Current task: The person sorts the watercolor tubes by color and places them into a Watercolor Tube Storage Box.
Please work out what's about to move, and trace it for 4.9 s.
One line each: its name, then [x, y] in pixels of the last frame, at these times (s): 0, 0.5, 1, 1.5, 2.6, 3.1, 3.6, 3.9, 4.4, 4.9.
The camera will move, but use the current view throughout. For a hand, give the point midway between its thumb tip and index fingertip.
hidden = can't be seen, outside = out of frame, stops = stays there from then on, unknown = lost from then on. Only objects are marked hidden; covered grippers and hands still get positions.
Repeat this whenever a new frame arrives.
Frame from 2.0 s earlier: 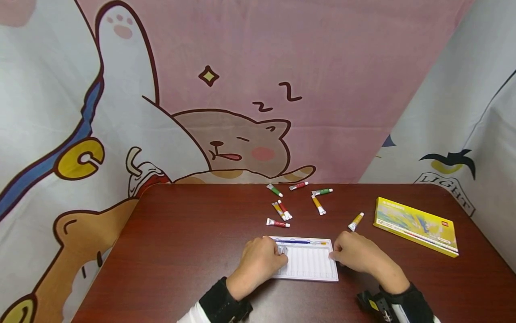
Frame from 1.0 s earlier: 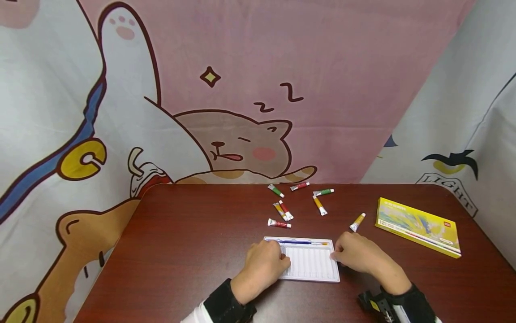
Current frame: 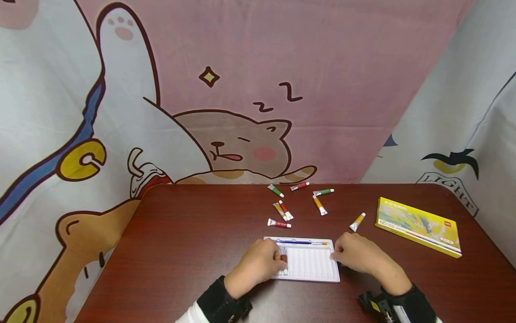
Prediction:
crimson paint tube: [280, 223] [280, 223] [280, 223] [280, 223] [281, 225] [273, 223] [268, 223] [270, 218] [282, 240] [288, 256]
left hand: [280, 269] [280, 271] [280, 271] [280, 271] [276, 229] [268, 224] [267, 223] [270, 219] [279, 243] [284, 259]

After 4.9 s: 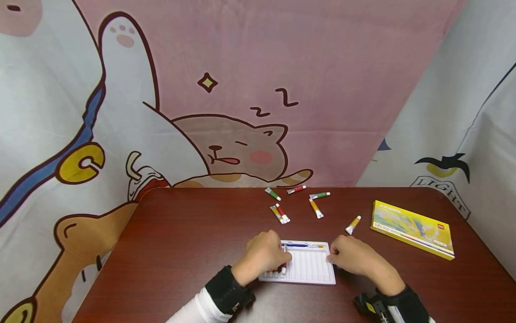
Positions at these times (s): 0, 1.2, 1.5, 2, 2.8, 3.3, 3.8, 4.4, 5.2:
red paint tube: [282, 213] [282, 213] [282, 213] [282, 213] [282, 213] [283, 214] [284, 215] [285, 209] [278, 232]
left hand: [281, 261] [285, 266] [284, 273] [285, 273] [284, 271] [290, 220] [281, 217] [283, 212] [279, 234]

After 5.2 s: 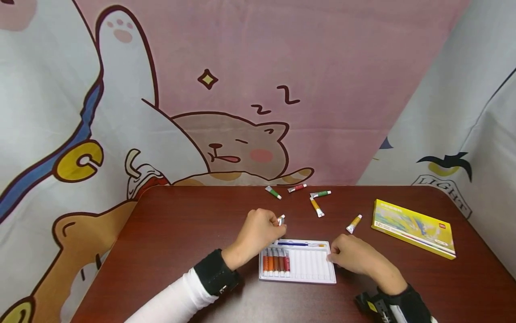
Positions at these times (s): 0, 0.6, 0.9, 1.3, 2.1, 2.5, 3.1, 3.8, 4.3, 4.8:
red paint tube: [279, 231] [289, 262] stops
left hand: [280, 233] [285, 267] [286, 267] [290, 265] [291, 270] [290, 272] [290, 273] [258, 256] [258, 266] [258, 266]

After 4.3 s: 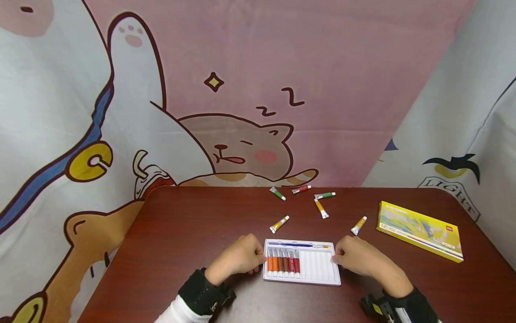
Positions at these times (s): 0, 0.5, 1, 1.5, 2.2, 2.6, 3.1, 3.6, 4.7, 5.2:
red paint tube: [302, 189] [302, 189] [302, 189] [300, 189] [306, 196] [304, 205] [306, 212] [307, 239] [303, 264] [302, 264]
right hand: [336, 265] [336, 265] [318, 217] [300, 194] [308, 201] [306, 211] [305, 216] [306, 245] [302, 269] [306, 274]

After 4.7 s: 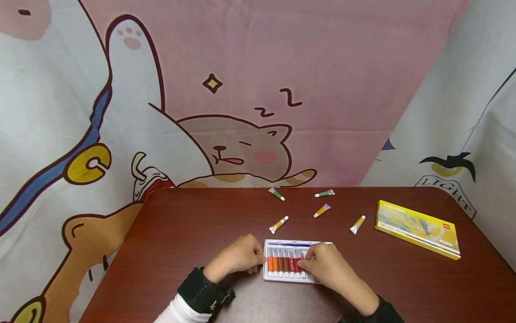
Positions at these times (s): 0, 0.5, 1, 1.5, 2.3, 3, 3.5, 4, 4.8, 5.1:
ochre yellow paint tube: [358, 224] [358, 224] [358, 224] [358, 224] [358, 224] [357, 229] [350, 225] [338, 227] [312, 259] [308, 263]
right hand: [302, 268] [306, 274] [307, 274] [306, 274] [353, 223] [359, 234] [350, 229] [338, 230] [311, 264] [309, 268]

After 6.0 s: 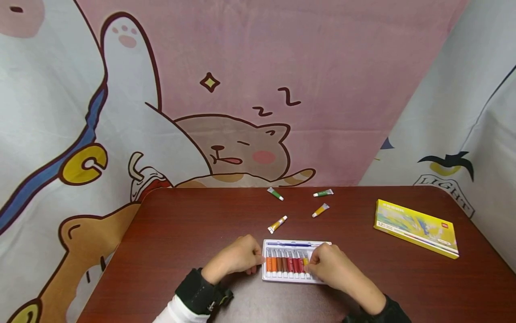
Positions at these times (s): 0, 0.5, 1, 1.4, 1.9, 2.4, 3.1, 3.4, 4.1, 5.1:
yellow paint tube: [277, 224] [277, 224] [277, 224] [277, 224] [277, 224] [277, 224] [277, 224] [278, 226] [287, 220] [314, 248]
right hand: [308, 274] [308, 274] [308, 274] [309, 274] [308, 274] [304, 247] [275, 230] [275, 233] [287, 226] [310, 253]

